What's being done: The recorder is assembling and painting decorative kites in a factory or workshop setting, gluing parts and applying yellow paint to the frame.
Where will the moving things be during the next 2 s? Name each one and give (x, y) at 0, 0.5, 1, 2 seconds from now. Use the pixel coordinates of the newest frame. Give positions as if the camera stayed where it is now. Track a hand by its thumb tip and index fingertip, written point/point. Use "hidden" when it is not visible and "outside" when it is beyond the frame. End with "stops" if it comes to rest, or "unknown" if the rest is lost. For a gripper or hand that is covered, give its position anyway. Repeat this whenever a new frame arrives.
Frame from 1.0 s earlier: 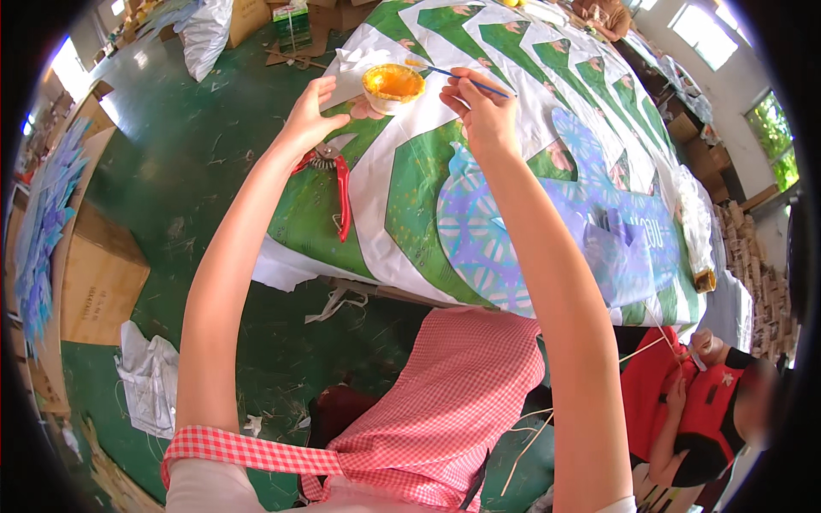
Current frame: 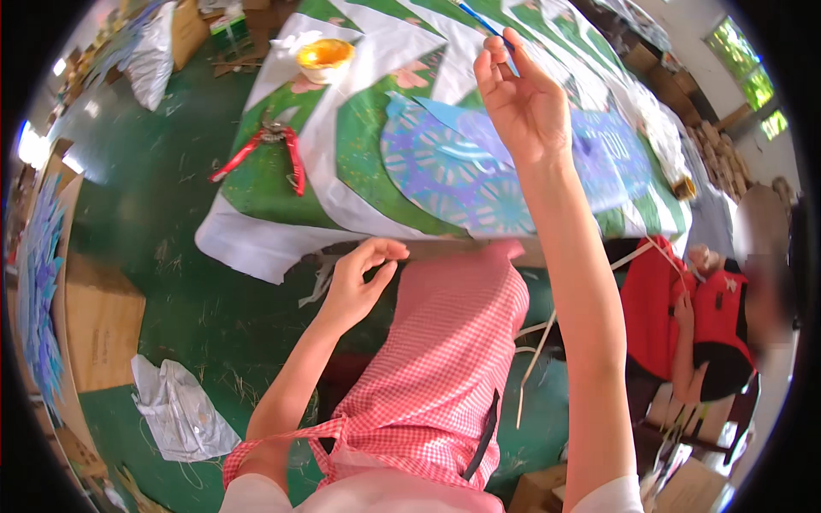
blue-handled paintbrush: (488, 27) (640, 262) (627, 264) (611, 256)
left hand: (395, 263)/(400, 251) (538, 253)/(547, 229) (537, 193)/(541, 162) (534, 193)/(543, 161)
right hand: (524, 51)/(508, 34) (659, 288)/(652, 269) (642, 281)/(637, 265) (625, 267)/(619, 255)

